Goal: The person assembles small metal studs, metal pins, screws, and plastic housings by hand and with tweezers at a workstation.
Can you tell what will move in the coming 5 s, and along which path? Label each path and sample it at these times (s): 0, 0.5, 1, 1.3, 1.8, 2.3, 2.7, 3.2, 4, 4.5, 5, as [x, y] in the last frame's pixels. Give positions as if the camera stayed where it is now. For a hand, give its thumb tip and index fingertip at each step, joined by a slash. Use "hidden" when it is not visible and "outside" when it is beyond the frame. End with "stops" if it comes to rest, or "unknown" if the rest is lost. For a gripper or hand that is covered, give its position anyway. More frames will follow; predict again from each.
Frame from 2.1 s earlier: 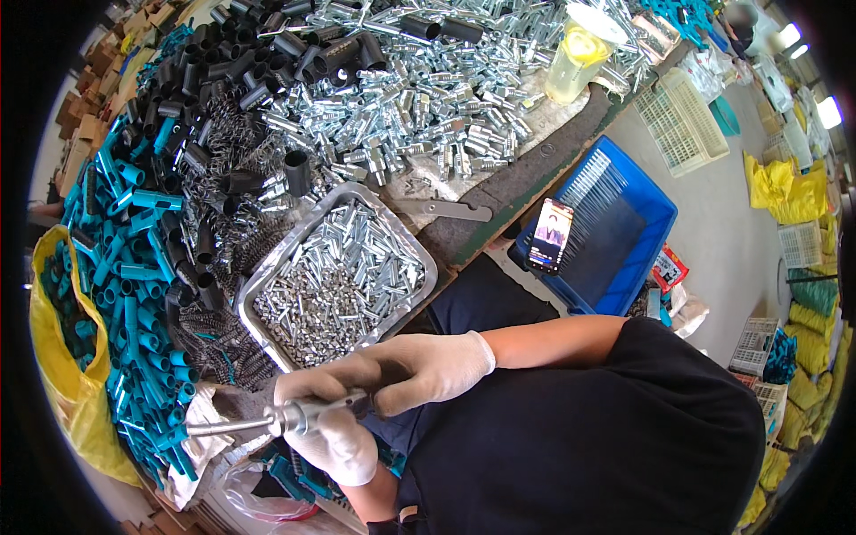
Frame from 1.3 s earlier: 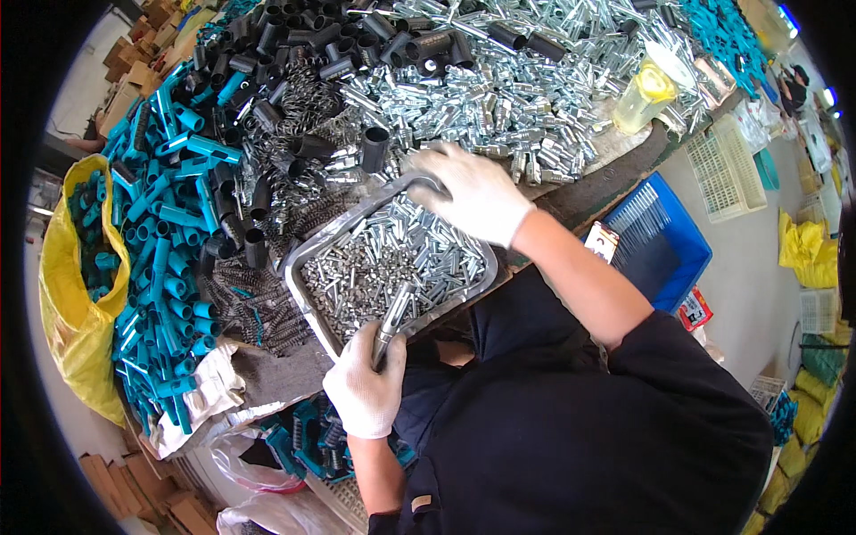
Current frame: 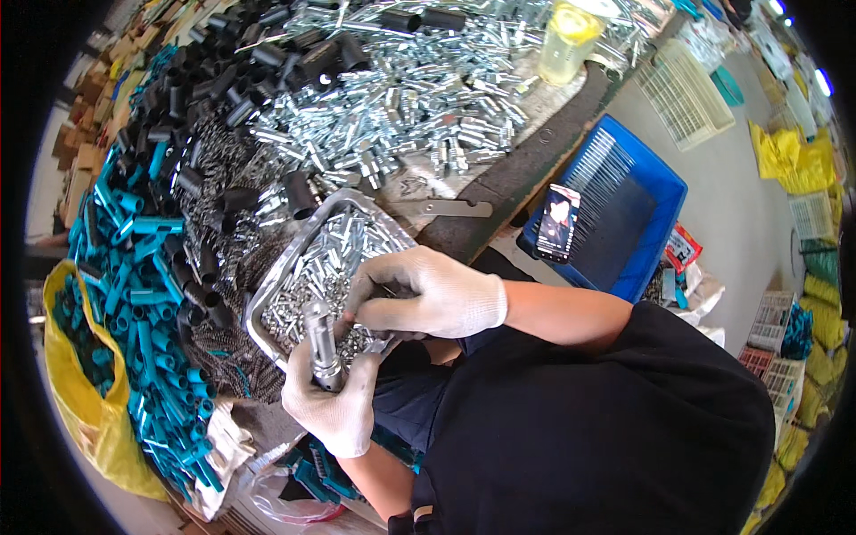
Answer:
silver cylindrical metal shaft: [322, 346] [298, 347] [303, 316] [324, 292] [254, 262] [392, 361] [419, 369] [447, 379] [336, 314] [339, 313] [388, 306]
left hand: [357, 353]/[330, 327] [343, 350]/[315, 330] [348, 333]/[324, 310] [356, 318]/[334, 292] [283, 281]/[260, 272] [395, 377]/[378, 340] [425, 378]/[400, 324] [457, 385]/[438, 332] [327, 319]/[346, 318] [327, 317]/[348, 319] [411, 324]/[410, 321]
right hand: [362, 319]/[355, 314] [364, 316]/[359, 314] [375, 333]/[356, 313] [379, 316]/[368, 281] [393, 272]/[387, 239] [432, 349]/[410, 329] [430, 352]/[419, 337] [457, 372]/[447, 366] [593, 186]/[594, 179] [593, 182]/[597, 185] [536, 211]/[523, 206]

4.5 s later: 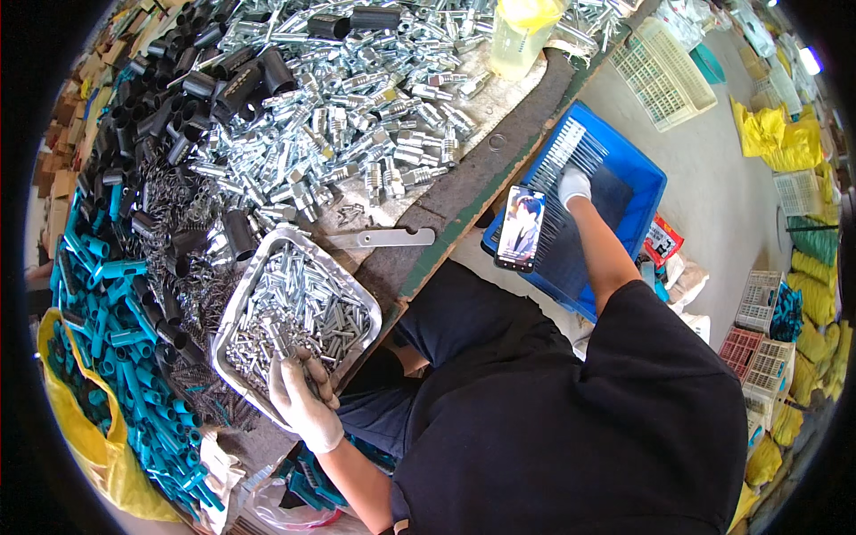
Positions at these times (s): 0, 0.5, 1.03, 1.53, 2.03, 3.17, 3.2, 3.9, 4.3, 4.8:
silver cylindrical metal shaft: [289, 353] [325, 354] [312, 380] [316, 379] [311, 375] [313, 366] [310, 368] [291, 341] stops
flat metal strip: hidden [456, 255] [334, 279] [311, 322] [301, 327] [302, 324] [300, 323] [281, 312] stops
teal slotted tube housing: hidden hidden hidden hidden hidden hidden hidden hidden [137, 328] [122, 300]
left hand: [277, 360]/[299, 356] [348, 373]/[351, 366] [318, 403]/[330, 397] [312, 399]/[336, 402] [307, 397]/[328, 399] [307, 394]/[335, 400] [308, 394]/[334, 401] [290, 352]/[307, 356] [293, 344]/[312, 342] [293, 346]/[313, 347]
right hand: [561, 170]/[566, 173] [473, 241]/[459, 234] [333, 240]/[328, 245] [305, 297]/[300, 303] [294, 302]/[299, 305] [306, 326]/[302, 333] [308, 321]/[304, 330] [184, 265]/[191, 226] [160, 341]/[141, 324] [125, 317]/[124, 287]

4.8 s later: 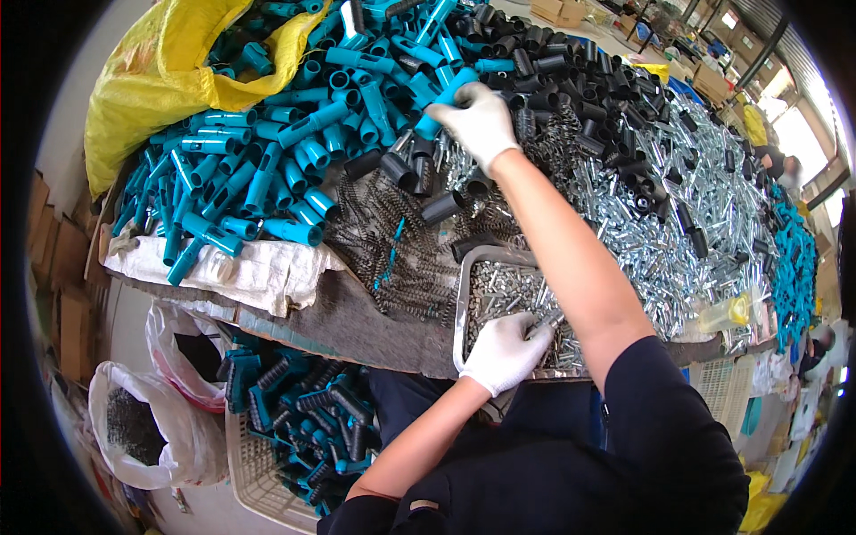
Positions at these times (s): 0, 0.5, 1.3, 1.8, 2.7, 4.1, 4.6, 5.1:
silver cylindrical metal shaft: [546, 322] [540, 318] [516, 405] hidden hidden [584, 373] [573, 393] [576, 398]
teal slotted tube housing: [445, 103] [638, 286] [588, 378] [571, 378] [538, 328] [608, 309] [576, 323] [573, 331]
left hand: [552, 327]/[535, 338] [534, 327]/[524, 340] [533, 373]/[522, 391] [546, 382]/[534, 374] [531, 342]/[524, 330] [521, 323]/[516, 312] [538, 317]/[533, 309] [551, 342]/[540, 333]
right hand: [437, 113]/[454, 103] [643, 293]/[632, 274] [593, 370]/[585, 362] [581, 369]/[567, 371] [579, 321]/[582, 320] [613, 304]/[589, 305] [583, 320]/[551, 322] [585, 335]/[550, 309]

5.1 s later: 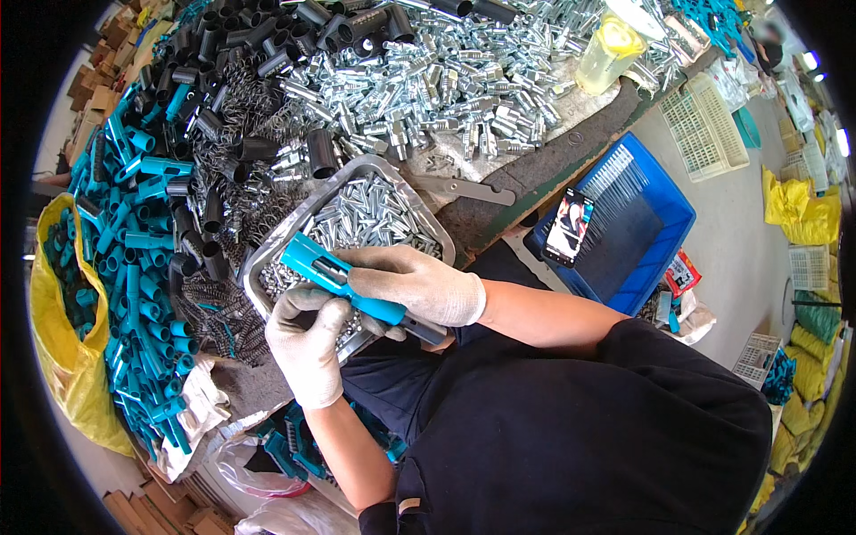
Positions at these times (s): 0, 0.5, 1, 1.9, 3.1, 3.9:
silver cylindrical metal shaft: [423, 330] [415, 340] [436, 324] [444, 310] [436, 335] [431, 321]
teal slotted tube housing: [342, 280] [335, 284] [361, 270] [377, 247] [357, 269] [358, 242]
left hand: [342, 301]/[328, 300] [322, 293]/[315, 275] [326, 287]/[324, 284] [325, 282]/[316, 276] [348, 288]/[343, 281] [364, 307]/[373, 305]
right hand: [352, 278]/[326, 265] [343, 295]/[315, 267] [363, 256]/[352, 273] [381, 224]/[353, 243] [372, 237]/[346, 284] [365, 243]/[349, 263]

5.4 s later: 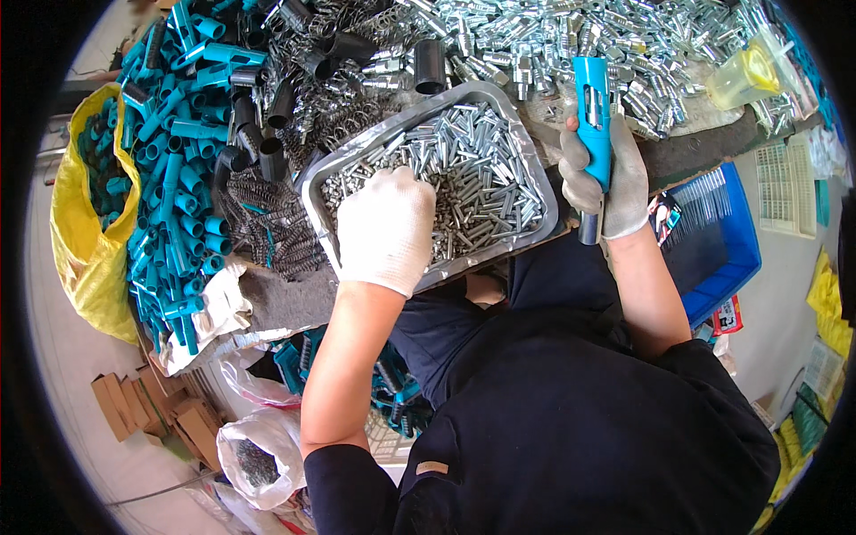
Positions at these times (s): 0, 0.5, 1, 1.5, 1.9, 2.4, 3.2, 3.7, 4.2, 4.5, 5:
teal slotted tube housing: [593, 123] [616, 121] [613, 121] [604, 122] [602, 122] [597, 121] [584, 124] [619, 123] stops
left hand: [411, 208]/[412, 211] [448, 177]/[433, 169] [461, 98]/[459, 82] [369, 221]/[374, 209] [374, 221]/[386, 208] [402, 209]/[403, 206] [388, 215]/[380, 208] [537, 111]/[527, 100] [409, 184]/[417, 171] [399, 217]/[406, 210] [396, 214]/[397, 208]
right hand: [622, 113]/[568, 123] [646, 119]/[598, 118] [645, 117]/[596, 115] [631, 112]/[581, 122] [629, 112]/[581, 121] [626, 111]/[577, 121] [610, 113]/[554, 129] [654, 122]/[598, 116] [651, 117]/[602, 118] stops

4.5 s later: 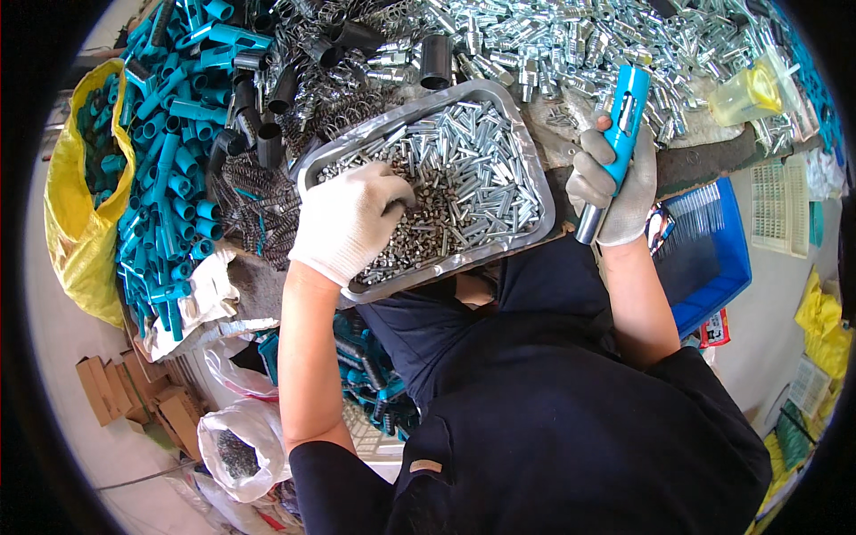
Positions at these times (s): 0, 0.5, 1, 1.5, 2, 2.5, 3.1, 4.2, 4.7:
left hand: [397, 209]/[405, 202] [394, 206]/[396, 200] [406, 205]/[400, 204] [388, 192]/[398, 180] [392, 202]/[403, 196] [379, 183]/[383, 175] [568, 99]/[571, 81] [403, 242]/[406, 236] [476, 157]/[472, 148]

